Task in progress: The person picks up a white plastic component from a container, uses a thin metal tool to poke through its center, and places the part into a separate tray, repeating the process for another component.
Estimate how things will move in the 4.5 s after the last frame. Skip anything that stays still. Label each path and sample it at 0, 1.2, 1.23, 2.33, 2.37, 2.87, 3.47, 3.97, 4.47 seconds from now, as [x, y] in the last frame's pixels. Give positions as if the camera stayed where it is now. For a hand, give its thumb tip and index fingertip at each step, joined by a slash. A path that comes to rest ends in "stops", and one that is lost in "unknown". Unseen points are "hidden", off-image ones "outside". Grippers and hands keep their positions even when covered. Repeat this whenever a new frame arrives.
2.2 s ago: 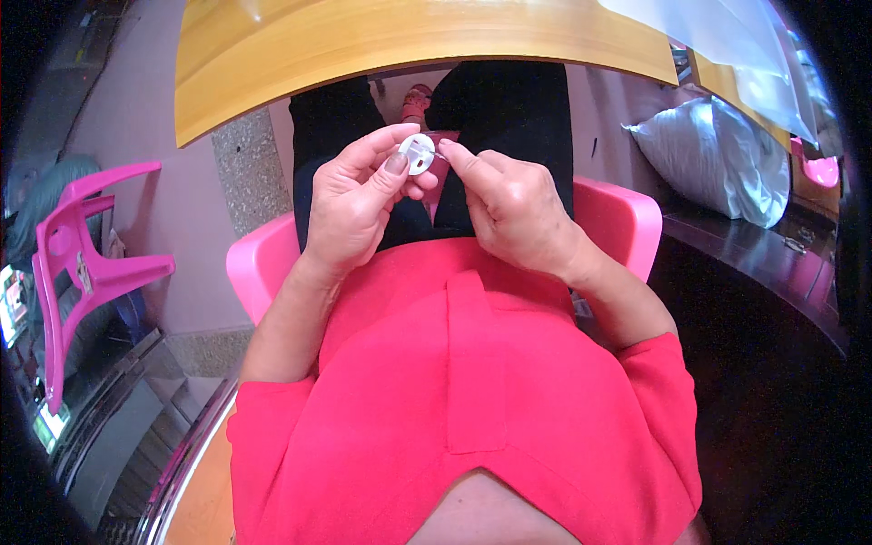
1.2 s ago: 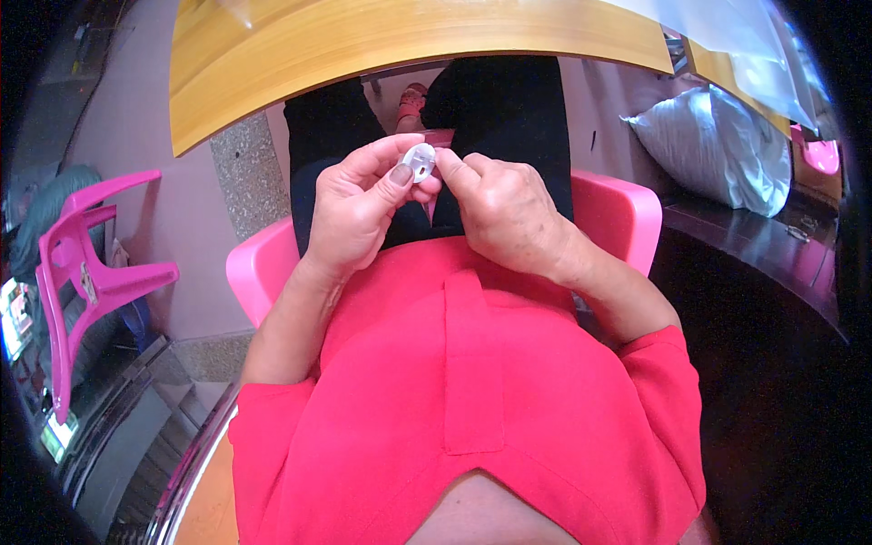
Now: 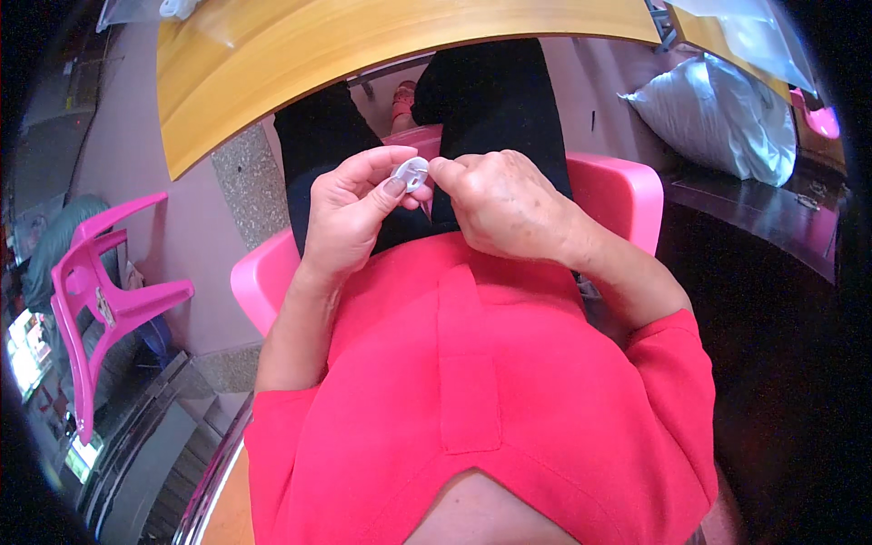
white round plastic component: [411, 174] [395, 161] [396, 161] [402, 163] [401, 165] [405, 173] [412, 177] stops
left hand: [401, 178]/[413, 153] [383, 168]/[392, 140] [384, 169]/[392, 141] [378, 159]/[403, 139] [375, 159]/[402, 141] [384, 162]/[410, 148] [398, 168]/[416, 157] stops
right hand: [461, 198]/[450, 181] [441, 187]/[416, 177] [441, 187]/[415, 176] [466, 186]/[441, 160] [467, 185]/[441, 157] [467, 198]/[439, 164] [457, 200]/[441, 166] [454, 202]/[447, 169] [459, 194]/[443, 162]

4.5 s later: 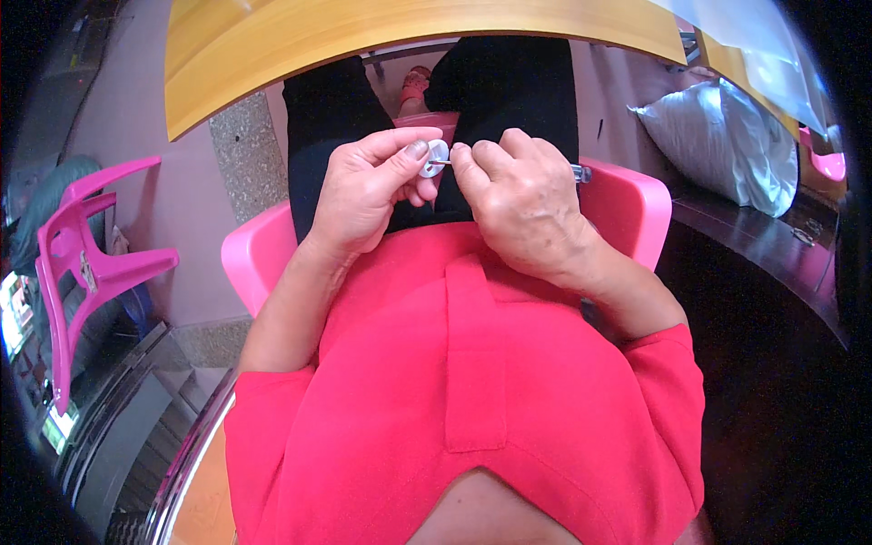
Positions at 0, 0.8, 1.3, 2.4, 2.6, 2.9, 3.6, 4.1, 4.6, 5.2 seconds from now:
white round plastic component: [433, 158] [438, 158] [423, 153] [433, 160] [432, 161] [431, 160] [440, 160] [423, 152] [409, 141] hidden
thin metal tool with clear handle: [450, 162] [450, 164] [457, 155] [450, 166] [444, 167] [442, 166] [450, 165] [453, 158] [432, 154] [428, 123]
left hand: [419, 148]/[438, 135] [428, 151]/[441, 138] [401, 138]/[432, 127] [415, 143]/[439, 140] [416, 143]/[438, 142] [417, 143]/[437, 142] [434, 153]/[444, 141] [395, 132]/[429, 127] [392, 134]/[412, 119] unknown
right hand: [477, 184]/[465, 148] [464, 190]/[475, 183] [472, 177]/[485, 175] [466, 189]/[474, 174] [463, 188]/[473, 176] [460, 183]/[472, 171] [470, 186]/[477, 176] [467, 180]/[472, 175] [462, 177]/[448, 161] [442, 143]/[439, 140]

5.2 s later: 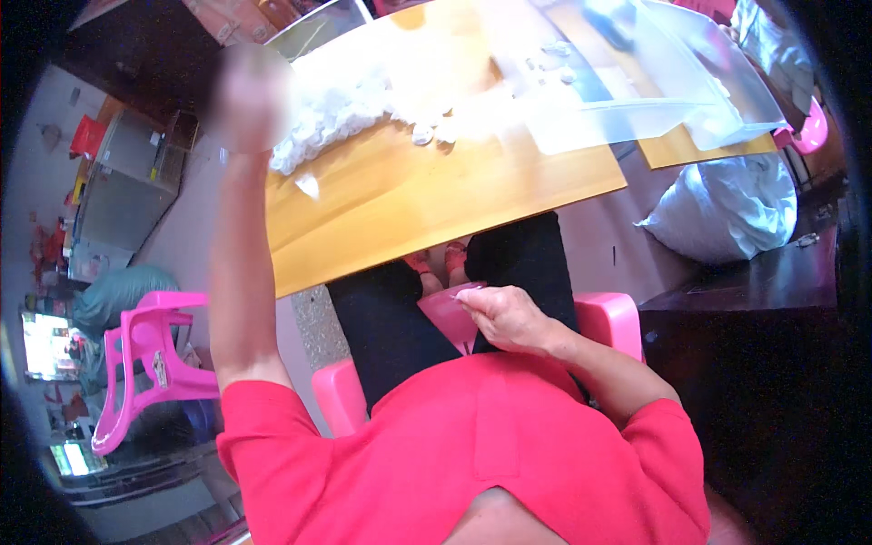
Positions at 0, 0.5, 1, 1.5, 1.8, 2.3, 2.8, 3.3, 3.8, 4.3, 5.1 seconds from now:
white round plastic component: [446, 132] [446, 132] [446, 132] [460, 132] [457, 149] [420, 243] [408, 242] [412, 246] [399, 238] stops
thin metal tool with clear handle: [461, 298] [462, 299] [467, 293] [472, 290] [474, 298] [457, 240] [426, 229] [418, 229] [424, 222] [413, 245] [420, 239]
left hand: [270, 64]/[249, 58] outside/[596, 536] [473, 453]/[474, 439] [456, 146]/[461, 137] [456, 157]/[455, 152] [416, 251]/[420, 239] [415, 257]/[409, 238] [408, 254]/[416, 238] [399, 250]/[401, 225] stops
right hand: [469, 309]/[468, 308] [470, 312]/[472, 310] [478, 302]/[478, 307] [477, 302]/[484, 302] [479, 308]/[480, 305] [453, 254]/[444, 249] [415, 237]/[413, 249] [420, 241]/[416, 243] [432, 235]/[422, 222] [428, 263]/[413, 240] [433, 257]/[421, 250]

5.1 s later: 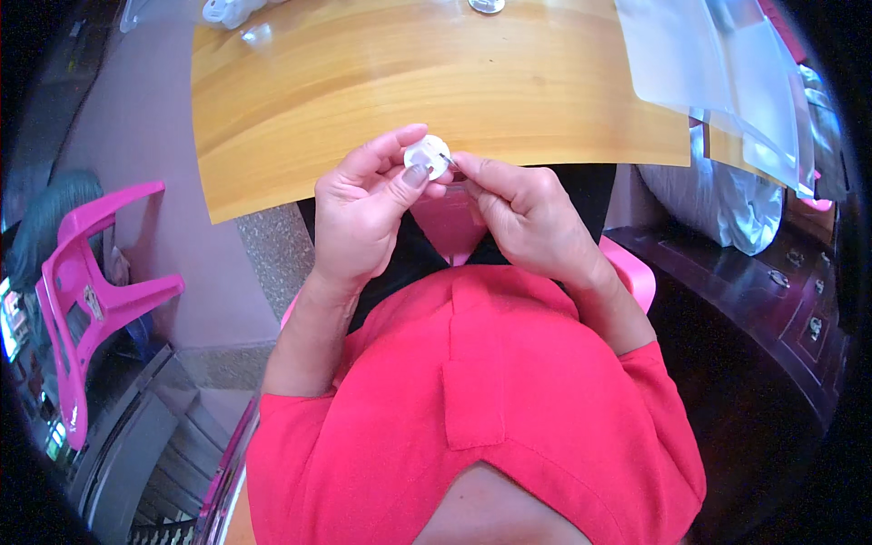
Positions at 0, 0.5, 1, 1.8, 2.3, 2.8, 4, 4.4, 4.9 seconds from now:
white round plastic component: [426, 158] [427, 160] [432, 167] [431, 167] [435, 172] [428, 160] [424, 158] [439, 175] [438, 164]
thin metal tool with clear handle: [454, 163] [455, 168] [450, 169] [458, 168] [456, 174] [454, 166] [442, 172] [452, 188] [456, 174]
left hand: [424, 175]/[425, 131] [414, 167]/[422, 131] [425, 175]/[428, 142] [420, 171]/[428, 140] [428, 183]/[430, 146] [429, 183]/[422, 137] [432, 181]/[421, 141] [441, 191]/[445, 162] [436, 185]/[439, 144]
right hand: [472, 197]/[452, 182] [472, 204]/[467, 161] [461, 201]/[466, 164] [494, 215]/[481, 181] [481, 206]/[487, 191] [468, 200]/[468, 189] [459, 202]/[460, 171] [482, 207]/[486, 188] [498, 210]/[475, 161]

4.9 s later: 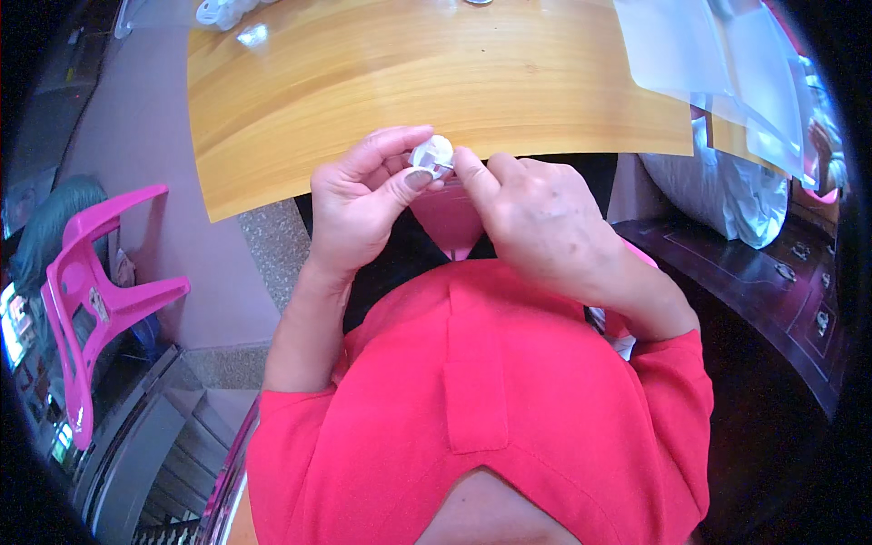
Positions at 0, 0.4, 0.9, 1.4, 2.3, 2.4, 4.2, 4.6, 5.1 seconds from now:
white round plastic component: [432, 157] [429, 159] [441, 179] [441, 180] [441, 171] [444, 172] hidden hidden hidden
white round plastic component: [477, 1] hidden hidden hidden hidden hidden outside [523, 116] [498, 163]
thin metal tool with clear handle: [451, 166] [448, 168] [450, 184] [451, 184] [478, 177] [474, 178] [494, 195] [538, 153] [521, 151]
left hand: [430, 178]/[432, 137] [418, 174]/[429, 132] [433, 185]/[451, 156] [431, 182]/[452, 156] [422, 173]/[431, 145] [425, 174]/[433, 147] outside [498, 111]/[503, 80] [471, 177]/[480, 146]
right hand: [495, 202]/[471, 153] [494, 204]/[464, 157] [494, 219]/[487, 204] [494, 212]/[484, 201] [518, 205]/[495, 174] [516, 206]/[493, 175] [519, 223]/[521, 208] [536, 172]/[509, 152] [512, 166]/[496, 172]

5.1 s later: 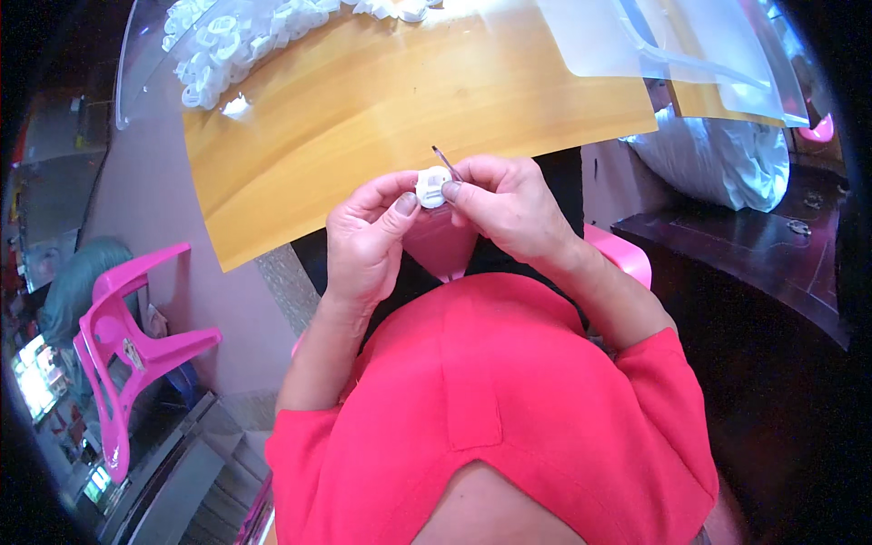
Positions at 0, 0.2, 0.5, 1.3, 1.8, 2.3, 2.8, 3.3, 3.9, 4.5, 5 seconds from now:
white round plastic component: [435, 187] [430, 186] [435, 194] [423, 201] [390, 183] [397, 186] [402, 191] [400, 184] [406, 188] [413, 202] [411, 197]
thin metal tool with clear handle: [454, 172] [451, 168] [446, 165] [436, 177] [420, 193] [422, 196] [423, 190] [426, 185] [428, 188] [430, 201] [431, 196]
left hand: [412, 203]/[418, 176] [414, 202]/[420, 181] [414, 200]/[429, 183] [418, 211]/[412, 166] [387, 203]/[379, 167] [394, 204]/[389, 169] [400, 207]/[394, 173] [382, 190]/[388, 165] [394, 196]/[397, 172] [402, 207]/[405, 186] [398, 201]/[402, 181]
right hand: [446, 187]/[437, 195] [442, 184]/[435, 189] [444, 182]/[437, 181] [445, 194]/[440, 188] [456, 212]/[417, 176] [454, 215]/[413, 174] [447, 211]/[421, 195] [467, 209]/[431, 176] [452, 222]/[437, 179] [448, 232]/[452, 210] [464, 224]/[443, 187]

